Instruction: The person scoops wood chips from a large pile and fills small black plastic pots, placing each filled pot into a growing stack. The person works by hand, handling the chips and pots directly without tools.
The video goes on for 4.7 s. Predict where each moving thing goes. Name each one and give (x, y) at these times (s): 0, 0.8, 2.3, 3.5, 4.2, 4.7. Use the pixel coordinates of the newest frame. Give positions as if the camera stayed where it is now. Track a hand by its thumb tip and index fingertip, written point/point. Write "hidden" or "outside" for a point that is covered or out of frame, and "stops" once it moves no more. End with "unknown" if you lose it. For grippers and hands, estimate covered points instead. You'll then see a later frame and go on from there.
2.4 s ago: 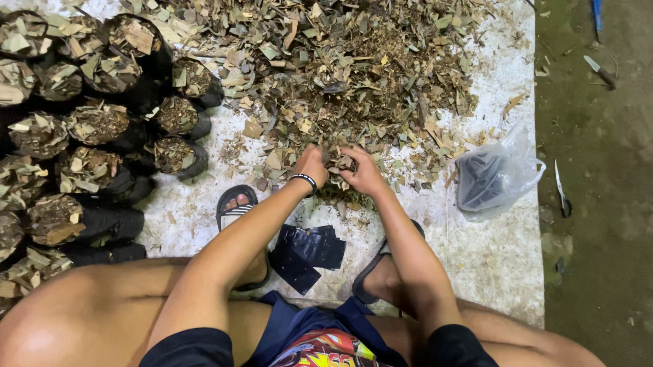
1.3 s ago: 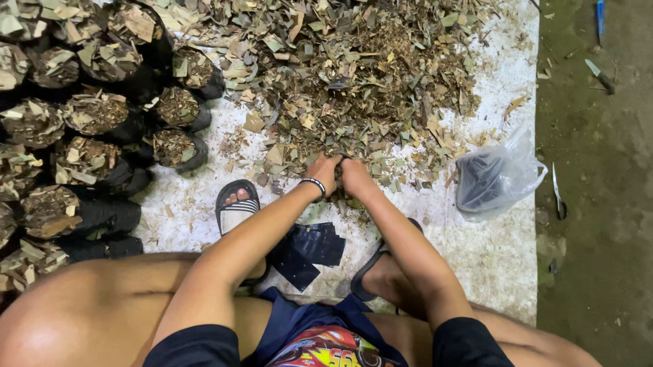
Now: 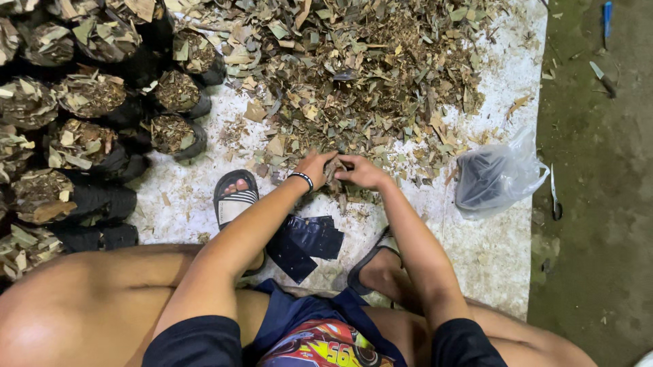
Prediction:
left hand: (328, 177)/(336, 152) (321, 180)/(334, 155) (321, 175)/(332, 140) (321, 173)/(328, 157) (319, 165)/(327, 147) (322, 173)/(325, 146)
right hand: (335, 176)/(338, 156) (331, 168)/(336, 159) (336, 175)/(331, 171) (366, 158)/(367, 134) (360, 167)/(350, 155) (375, 151)/(373, 145)

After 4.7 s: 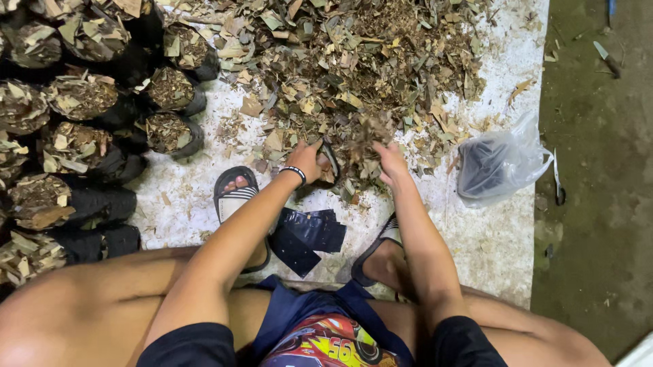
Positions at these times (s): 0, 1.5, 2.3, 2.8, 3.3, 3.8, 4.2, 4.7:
left hand: (317, 168)/(320, 140) (317, 175)/(322, 155) (313, 178)/(319, 142) (318, 167)/(305, 168) (307, 168)/(298, 165) (306, 176)/(299, 178) (305, 155)/(296, 157) (306, 161)/(301, 163)
right hand: (372, 145)/(370, 138) (330, 176)/(318, 162) (330, 176)/(323, 171) (325, 165)/(317, 156) (318, 172)/(319, 169) (319, 170)/(321, 168) (315, 165)/(316, 152) (318, 191)/(304, 174)

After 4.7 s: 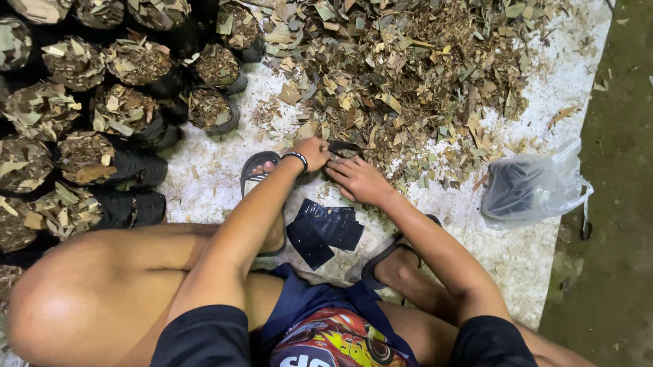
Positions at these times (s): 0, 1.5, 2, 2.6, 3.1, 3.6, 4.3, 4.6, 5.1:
left hand: (329, 155)/(323, 156) (323, 158)/(318, 156) (327, 149)/(326, 143) (326, 151)/(327, 147) (334, 147)/(327, 133) (336, 155)/(325, 153) (334, 156)/(338, 148) (338, 151)/(340, 138) (338, 160)/(331, 154)
right hand: (340, 186)/(328, 167) (352, 175)/(342, 160) (352, 178)/(330, 158) (342, 170)/(332, 150) (348, 170)/(336, 157) (365, 158)/(366, 143) (330, 186)/(341, 160) (346, 180)/(355, 165) (362, 171)/(360, 158)

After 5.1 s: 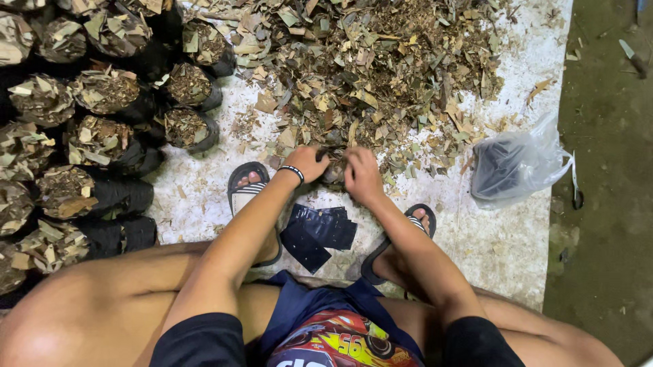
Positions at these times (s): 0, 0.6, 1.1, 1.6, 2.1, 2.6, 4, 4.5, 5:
left hand: (324, 159)/(318, 155) (327, 151)/(324, 147) (333, 148)/(336, 141) (332, 147)/(335, 146) (316, 156)/(313, 153) (321, 154)/(317, 145) (337, 150)/(340, 146) (335, 152)/(338, 147) (337, 151)/(331, 144)
right hand: (349, 167)/(345, 155) (327, 182)/(325, 164) (333, 174)/(340, 149) (327, 175)/(331, 163) (339, 178)/(326, 160) (336, 181)/(324, 177) (325, 182)/(342, 155) (324, 184)/(335, 156) (349, 173)/(356, 157)

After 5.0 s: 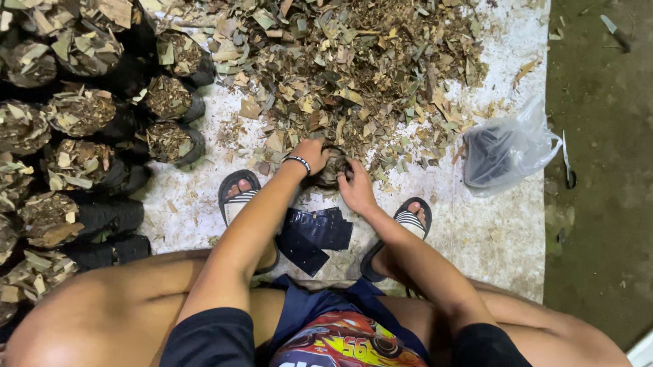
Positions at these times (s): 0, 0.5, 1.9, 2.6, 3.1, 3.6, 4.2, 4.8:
small black plastic pot: (330, 168) (327, 161) (319, 159) (327, 163) (331, 161) (326, 161) stops
left hand: (327, 152)/(322, 146) (323, 142)/(318, 131) (307, 147)/(310, 136) (307, 153)/(323, 139) (310, 163)/(324, 140) (308, 158)/(324, 139) (307, 161)/(321, 141) (312, 160)/(324, 140)
right hand: (340, 173)/(346, 157) (339, 173)/(336, 155) (319, 173)/(314, 158) (359, 146)/(368, 135) (351, 155)/(356, 130) (367, 131)/(370, 128) (331, 176)/(322, 145) (324, 193)/(317, 158)

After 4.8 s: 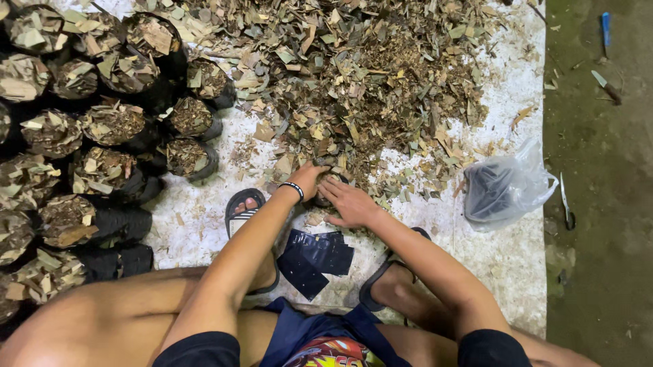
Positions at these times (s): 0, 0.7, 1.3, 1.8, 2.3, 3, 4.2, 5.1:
left hand: (316, 186)/(328, 167) (314, 176)/(315, 153) (317, 180)/(314, 165) (315, 174)/(317, 174) (320, 179)/(322, 172) (316, 174)/(318, 166) (332, 182)/(327, 175) (341, 169)/(340, 168)
right hand: (327, 219)/(321, 184) (330, 198)/(326, 186) (349, 184)/(346, 169) (314, 210)/(322, 180) (337, 204)/(335, 186) (353, 200)/(352, 182) (348, 203)/(356, 188) (326, 199)/(346, 172)

